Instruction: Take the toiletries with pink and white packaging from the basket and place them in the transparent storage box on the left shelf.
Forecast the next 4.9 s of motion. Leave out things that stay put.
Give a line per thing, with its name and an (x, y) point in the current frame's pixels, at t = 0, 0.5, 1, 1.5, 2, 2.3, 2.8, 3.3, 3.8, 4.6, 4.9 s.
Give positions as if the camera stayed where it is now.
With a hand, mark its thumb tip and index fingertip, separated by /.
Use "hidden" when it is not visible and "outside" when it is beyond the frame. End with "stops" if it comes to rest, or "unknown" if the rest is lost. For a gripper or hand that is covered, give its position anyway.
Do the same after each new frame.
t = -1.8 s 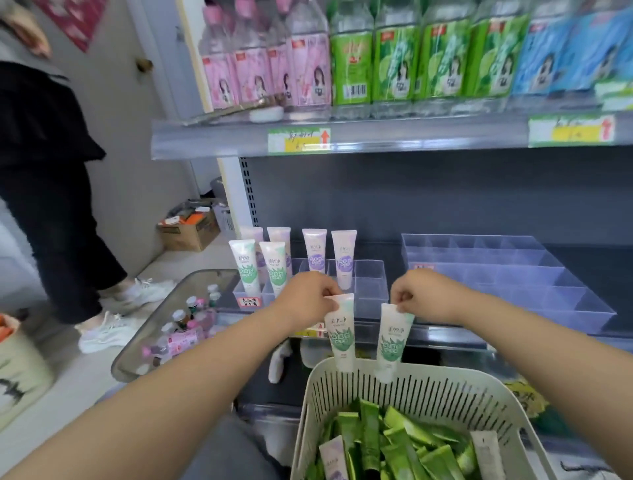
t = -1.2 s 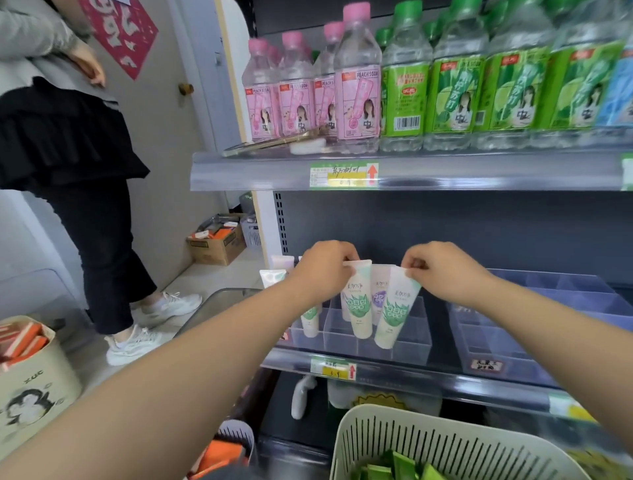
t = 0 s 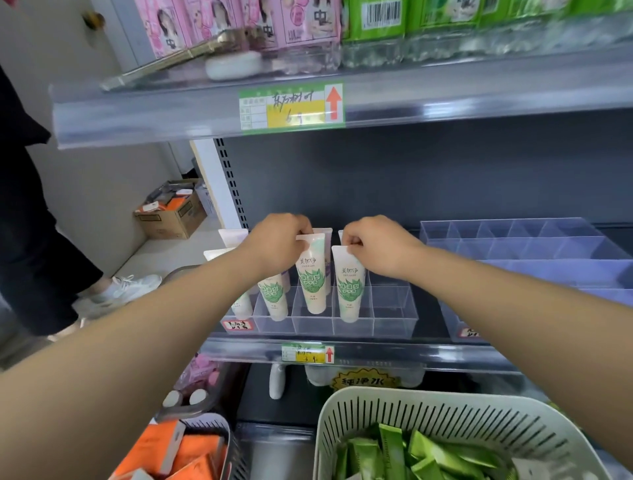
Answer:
white tube with green leaf print: (313, 273) (312, 284) (309, 289) stops
left hand: (300, 238)/(308, 236) (301, 248)/(312, 246) (318, 251)/(328, 229) (367, 285)/(369, 227) (427, 375)/(417, 301) (442, 425)/(423, 353) (415, 465)/(396, 416) (389, 473)/(377, 445) (360, 479)/outside outside/(355, 479) outside
right hand: (356, 244)/(348, 253) (360, 250)/(343, 252) (371, 254)/(358, 236) (396, 300)/(387, 237) (448, 385)/(436, 298) (486, 436)/(466, 349) (514, 473)/(493, 415) (547, 478)/(530, 468) (535, 475)/(511, 466) (523, 477)/outside outside

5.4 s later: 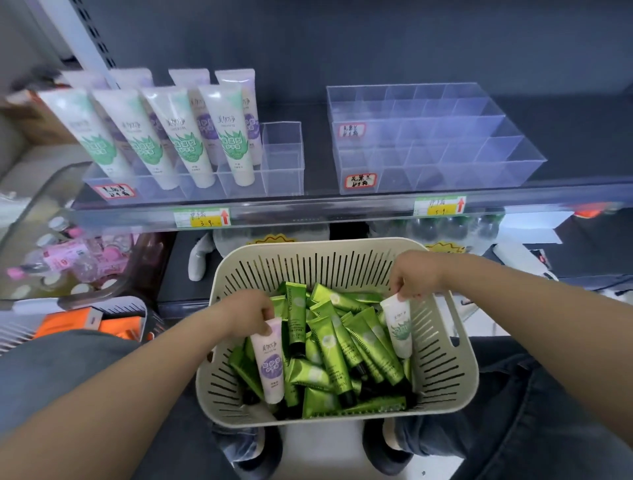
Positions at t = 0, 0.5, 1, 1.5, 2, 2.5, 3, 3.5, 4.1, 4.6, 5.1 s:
pink tube with purple print: (270, 361) (268, 311) (267, 194) (267, 66) (264, 59) (270, 77) (273, 83) (271, 85) (271, 77) stops
white tube with green leaf print: (399, 326) (371, 282) (341, 191) (311, 96) (281, 89) (274, 119) (269, 122) (267, 121) (274, 138) stops
left hand: (270, 328)/(270, 321) (268, 271)/(269, 265) (263, 151)/(260, 151) (260, 23)/(260, 21) (260, 22)/(262, 24) (269, 60)/(271, 59) (270, 77)/(271, 76) (260, 62)/(272, 65) (262, 60)/(269, 35) (285, 118)/(281, 47) (304, 226)/(293, 155)
right hand: (399, 295)/(395, 294) (378, 243)/(379, 247) (359, 142)/(355, 151) (334, 55)/(326, 63) (295, 58)/(287, 63) (281, 91)/(274, 95) (274, 94)/(267, 96) (278, 88)/(271, 86) (291, 77)/(284, 43) (307, 120)/(306, 48) (319, 218)/(316, 144)

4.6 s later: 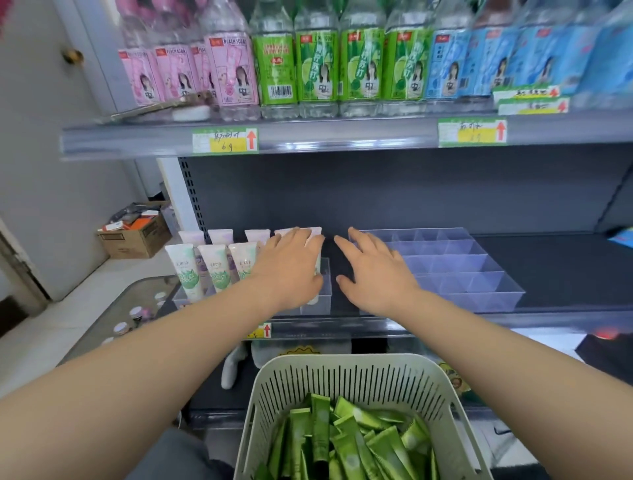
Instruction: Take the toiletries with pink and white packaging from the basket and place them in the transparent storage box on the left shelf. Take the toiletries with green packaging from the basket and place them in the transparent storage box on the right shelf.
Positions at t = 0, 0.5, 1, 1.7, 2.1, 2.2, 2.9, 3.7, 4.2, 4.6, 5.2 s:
green tube with black cap: (320, 431) (320, 431) (320, 431) (320, 431) (320, 442) (320, 443) (320, 438) (344, 364) (361, 268) (360, 218) (358, 206)
green tube with black cap: (351, 459) (351, 459) (351, 459) (351, 459) (354, 478) (354, 478) (372, 441) (392, 372) (395, 279) (387, 225) (374, 203)
left hand: (323, 270)/(322, 230) (334, 344)/(326, 292) (328, 401)/(319, 362) (321, 408)/(314, 408) (322, 402)/(314, 408) (322, 405)/(314, 409) (324, 399)/(323, 397) (342, 327)/(349, 327) (357, 236)/(362, 238) (356, 190)/(361, 191) (356, 182)/(358, 182)
right hand: (337, 272)/(336, 231) (345, 338)/(342, 286) (350, 402)/(343, 355) (350, 422)/(350, 401) (347, 425)/(345, 419) (349, 424)/(345, 416) (363, 402)/(359, 407) (386, 333)/(386, 335) (398, 248)/(397, 248) (394, 203)/(393, 204) (381, 184)/(379, 185)

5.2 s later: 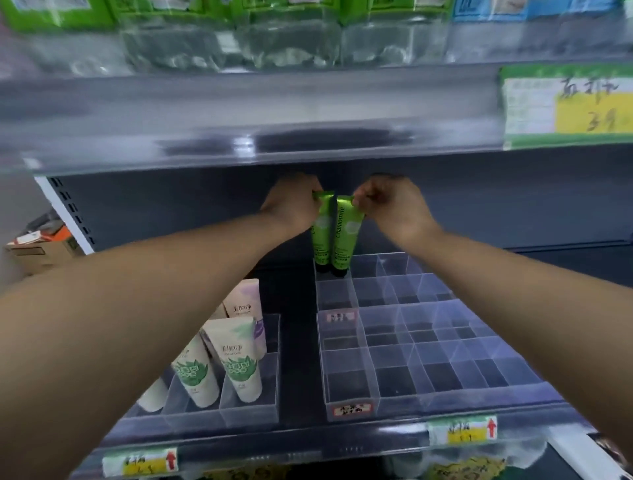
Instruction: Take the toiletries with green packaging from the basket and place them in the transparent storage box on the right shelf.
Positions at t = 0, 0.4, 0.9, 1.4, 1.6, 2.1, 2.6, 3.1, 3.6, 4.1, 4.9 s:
green tube with black cap: (322, 231) (322, 243) (323, 254) stops
green tube with black cap: (346, 236) (342, 248) (340, 261) stops
left hand: (318, 193)/(321, 192) (317, 210)/(323, 214) (318, 225)/(327, 223) (316, 231)/(319, 213) (325, 235)/(319, 211) (315, 287)/(305, 229) (295, 423)/(276, 320) outside outside outside outside
right hand: (358, 198)/(354, 200) (349, 216)/(344, 220) (350, 233)/(337, 234) (349, 226)/(340, 212) (338, 233)/(335, 209) (321, 299)/(327, 233) (314, 436)/(322, 325) outside outside outside outside

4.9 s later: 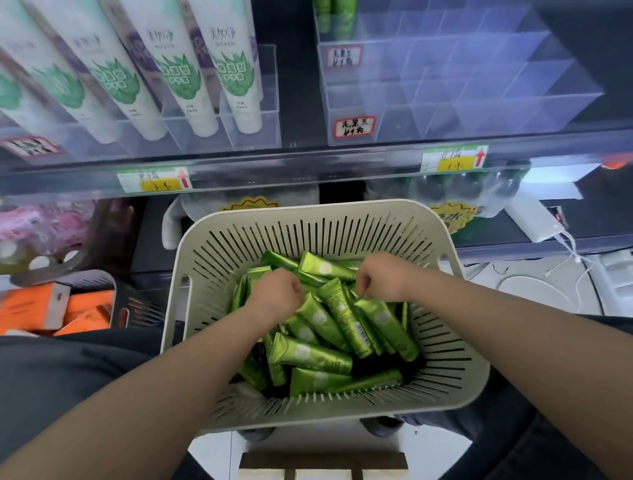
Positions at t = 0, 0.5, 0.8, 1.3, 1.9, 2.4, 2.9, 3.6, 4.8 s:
green tube with black cap: (321, 322) (312, 307) (317, 273) (375, 109) outside outside outside outside hidden
green tube with black cap: (388, 329) (385, 307) (385, 281) (448, 138) outside outside outside outside outside
left hand: (300, 292)/(303, 299) (298, 267)/(300, 275) (300, 223)/(301, 231) (336, 14)/(337, 40) outside outside outside outside outside
right hand: (365, 292)/(358, 293) (374, 259)/(365, 261) (378, 221)/(367, 223) (454, 54)/(444, 58) outside outside outside outside outside

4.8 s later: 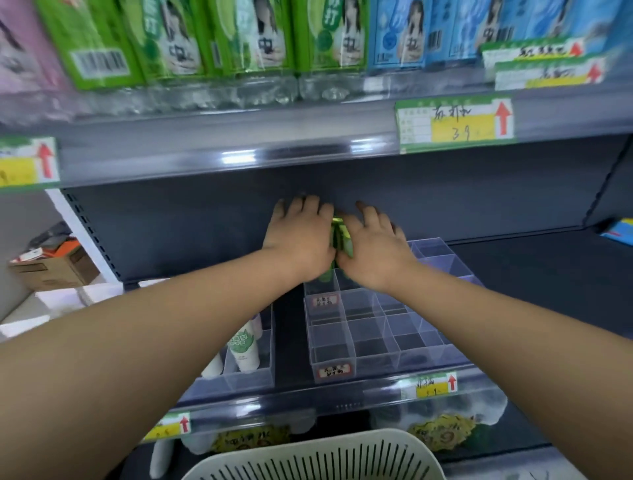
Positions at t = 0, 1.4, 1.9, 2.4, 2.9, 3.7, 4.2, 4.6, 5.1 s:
green tube with black cap: outside outside outside outside outside outside outside (408, 353) (394, 252)
green tube with black cap: hidden outside outside outside outside outside outside (461, 387) (425, 272)
left hand: (334, 242)/(329, 199) outside/(270, 443) outside outside outside outside (352, 408)/(358, 405) (380, 286)/(383, 275) (381, 221)/(381, 216)
right hand: (333, 249)/(340, 209) outside/(315, 429) outside outside outside outside (427, 419)/(424, 422) (449, 315)/(448, 315) (427, 238)/(425, 241)

